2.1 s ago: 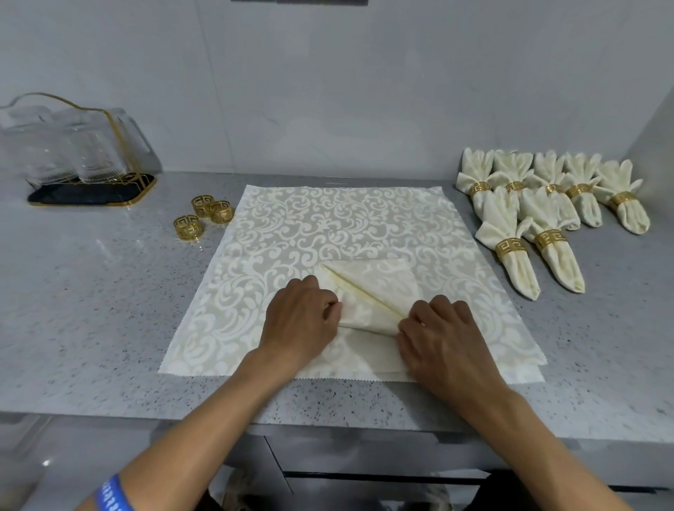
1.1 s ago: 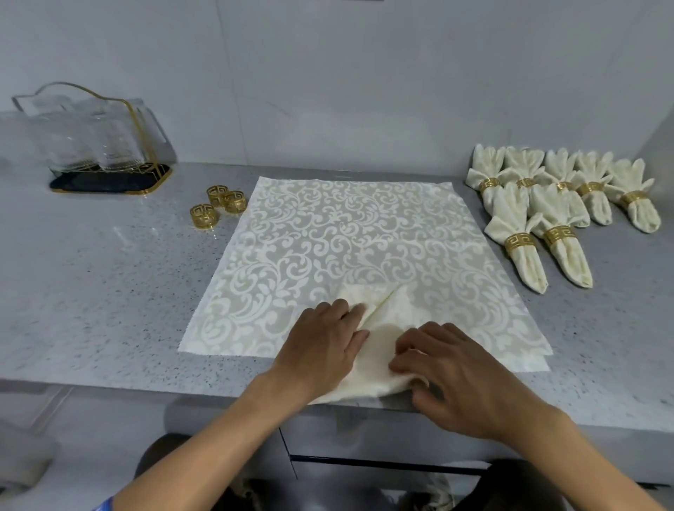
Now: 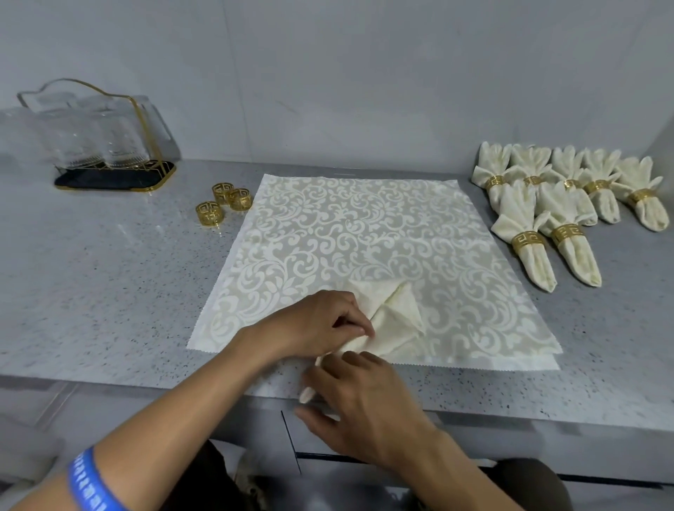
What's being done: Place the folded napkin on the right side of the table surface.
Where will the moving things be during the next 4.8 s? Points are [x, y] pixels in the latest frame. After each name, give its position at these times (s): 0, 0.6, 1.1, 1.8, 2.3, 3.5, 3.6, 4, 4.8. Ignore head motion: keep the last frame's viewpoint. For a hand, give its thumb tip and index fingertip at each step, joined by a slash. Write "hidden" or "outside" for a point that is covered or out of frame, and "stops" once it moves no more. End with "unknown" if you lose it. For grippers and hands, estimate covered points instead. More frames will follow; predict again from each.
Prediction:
cream patterned cloth napkin: [379, 327] [385, 340] [371, 340] [369, 327] [373, 329] [388, 327] [383, 337] [400, 324] [386, 319]
left hand: [363, 325]/[376, 332] [364, 333]/[371, 324] [366, 335]/[357, 329] [333, 343]/[353, 321] [341, 341]/[345, 333] [386, 330]/[389, 288] [386, 330]/[388, 288] [397, 340]/[388, 287] [372, 334]/[380, 319]
right hand: [306, 406]/[324, 391] [431, 334]/[448, 340] [398, 358]/[390, 344] [400, 340]/[387, 335] [411, 343]/[399, 334] [403, 328]/[397, 293] [402, 338]/[390, 309] [425, 342]/[418, 323] [427, 325]/[412, 323]

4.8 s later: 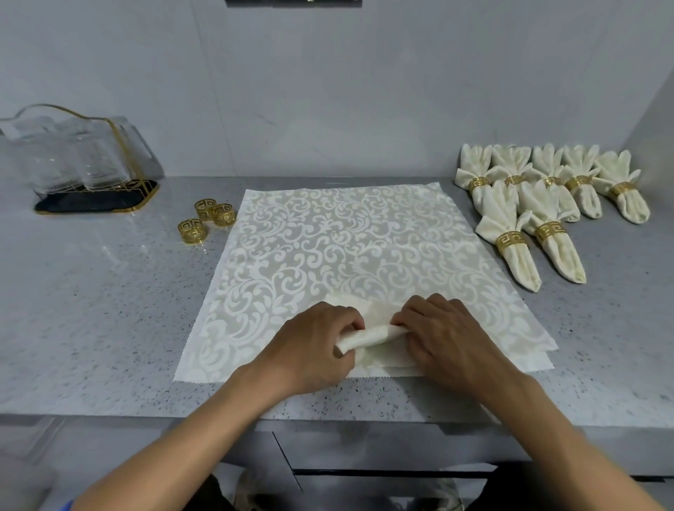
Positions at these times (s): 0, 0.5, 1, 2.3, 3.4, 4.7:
cream patterned cloth napkin: [371, 330] [377, 312] [382, 316] [345, 316] [394, 310] [403, 338]
gold napkin ring: [193, 231] [193, 231] [193, 231] [347, 254] [481, 298] [424, 337]
left hand: [357, 346]/[365, 330] [345, 303]/[342, 280] [347, 306]/[354, 303] [340, 269]/[341, 269] [372, 307]/[369, 292] [387, 331]/[384, 330]
right hand: [412, 333]/[398, 332] [416, 303]/[423, 308] [433, 309]/[422, 306] [371, 338]/[351, 316] [472, 305]/[477, 305] [417, 363]/[417, 320]

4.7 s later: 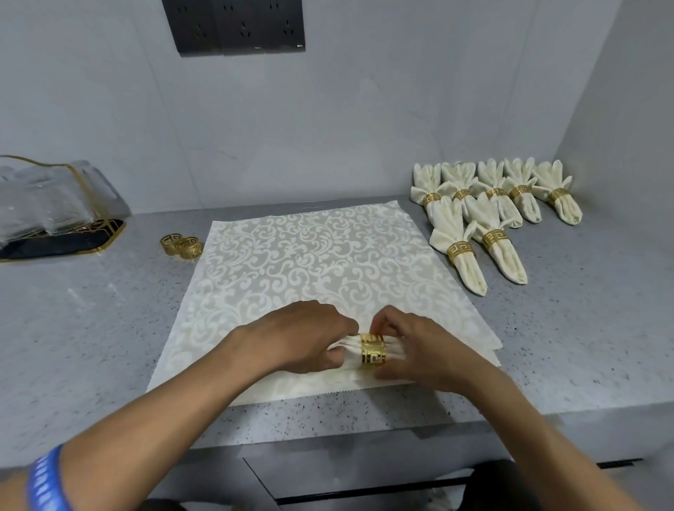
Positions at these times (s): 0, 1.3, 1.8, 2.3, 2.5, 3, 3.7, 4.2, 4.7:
cream patterned cloth napkin: [358, 351] [341, 331] [345, 341] [344, 343] [342, 343] [344, 345] [343, 317] [537, 215] [536, 234]
gold napkin ring: [373, 349] [340, 335] [339, 338] [341, 339] [338, 340] [341, 341] [342, 321] [544, 226] [540, 240]
left hand: [342, 346]/[340, 346] [311, 346]/[316, 308] [322, 322]/[331, 303] [314, 347]/[310, 345] [312, 338]/[316, 334] [307, 285]/[309, 281] [345, 355]/[340, 325] [408, 309]/[402, 300] [406, 309]/[404, 302]
right hand: [372, 374]/[370, 333] [353, 363]/[362, 364] [351, 316]/[339, 291] [370, 340]/[372, 338] [376, 319]/[363, 315] [366, 286]/[361, 284] [342, 329]/[364, 346] [549, 240]/[572, 267] [545, 246]/[556, 262]

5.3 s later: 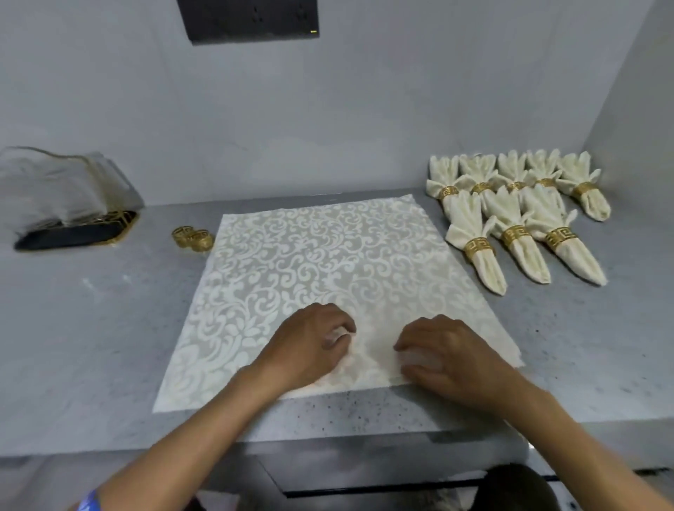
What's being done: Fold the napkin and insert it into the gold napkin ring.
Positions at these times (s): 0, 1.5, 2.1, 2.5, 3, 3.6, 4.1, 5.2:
cream patterned cloth napkin: [329, 282] [331, 351] [337, 316] [333, 310] [332, 303] [333, 311] [333, 311] [346, 310]
left hand: [345, 342]/[347, 340] [138, 427]/[134, 429] [213, 290]/[211, 289] [213, 282]/[195, 295] [265, 313]/[260, 284] [279, 351]/[267, 317] [250, 300]/[255, 295] [291, 337]/[291, 318]
right hand: [403, 365]/[398, 350] [491, 372]/[483, 367] [450, 263]/[443, 254] [439, 254]/[440, 259] [383, 282]/[390, 261] [431, 329]/[448, 306] [356, 354]/[358, 315] [298, 311]/[298, 306]

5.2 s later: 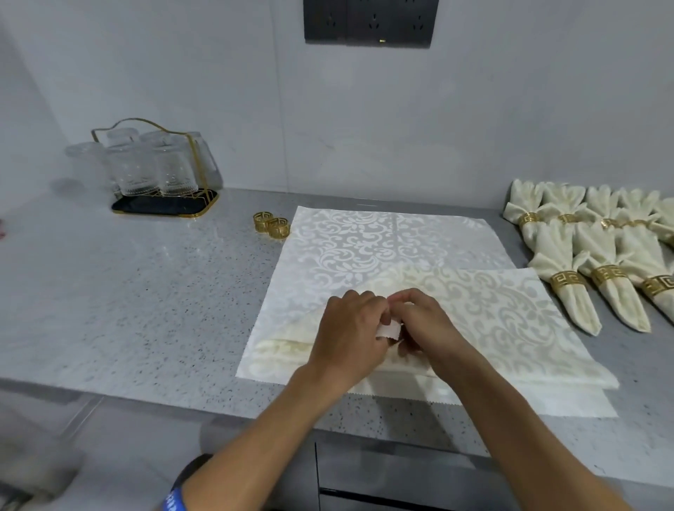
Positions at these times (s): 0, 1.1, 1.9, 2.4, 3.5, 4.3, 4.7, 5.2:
cream patterned cloth napkin: [442, 321] [428, 322] [448, 322] [425, 326] [422, 329] [418, 327] [423, 325] [443, 340]
left hand: [380, 337]/[382, 319] [269, 370]/[271, 363] [361, 328]/[353, 296] [378, 339]/[363, 296] [414, 362]/[417, 345] [428, 372]/[429, 380] [421, 370]/[424, 373] [470, 390]/[462, 394]
right hand: [389, 312]/[387, 308] [414, 346]/[406, 346] [391, 314]/[395, 305] [451, 281]/[445, 260] [443, 350]/[449, 345] [425, 295]/[424, 284] [540, 352]/[546, 360] [466, 360]/[465, 369]

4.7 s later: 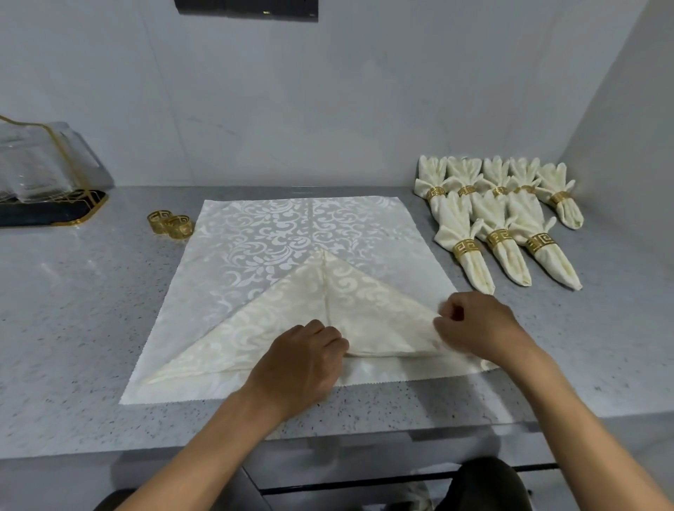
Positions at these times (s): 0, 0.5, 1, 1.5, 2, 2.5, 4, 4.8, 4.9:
cream patterned cloth napkin: [327, 312] [342, 325] [339, 323] [343, 321] [344, 319] [351, 313] [328, 321] [339, 332] [344, 336]
left hand: [330, 357]/[334, 360] [366, 372]/[361, 377] [270, 341]/[283, 341] [275, 325]/[259, 334] [290, 313]/[285, 303] [373, 373]/[376, 341] [344, 389]/[344, 379] [295, 339]/[297, 342] [302, 360]/[305, 348]
right hand: [439, 320]/[444, 326] [367, 341]/[369, 349] [353, 358]/[352, 354] [336, 355]/[356, 378] [347, 348]/[353, 343] [394, 329]/[385, 318] [363, 288]/[355, 280] [366, 323]/[369, 317] [375, 321]/[376, 318]

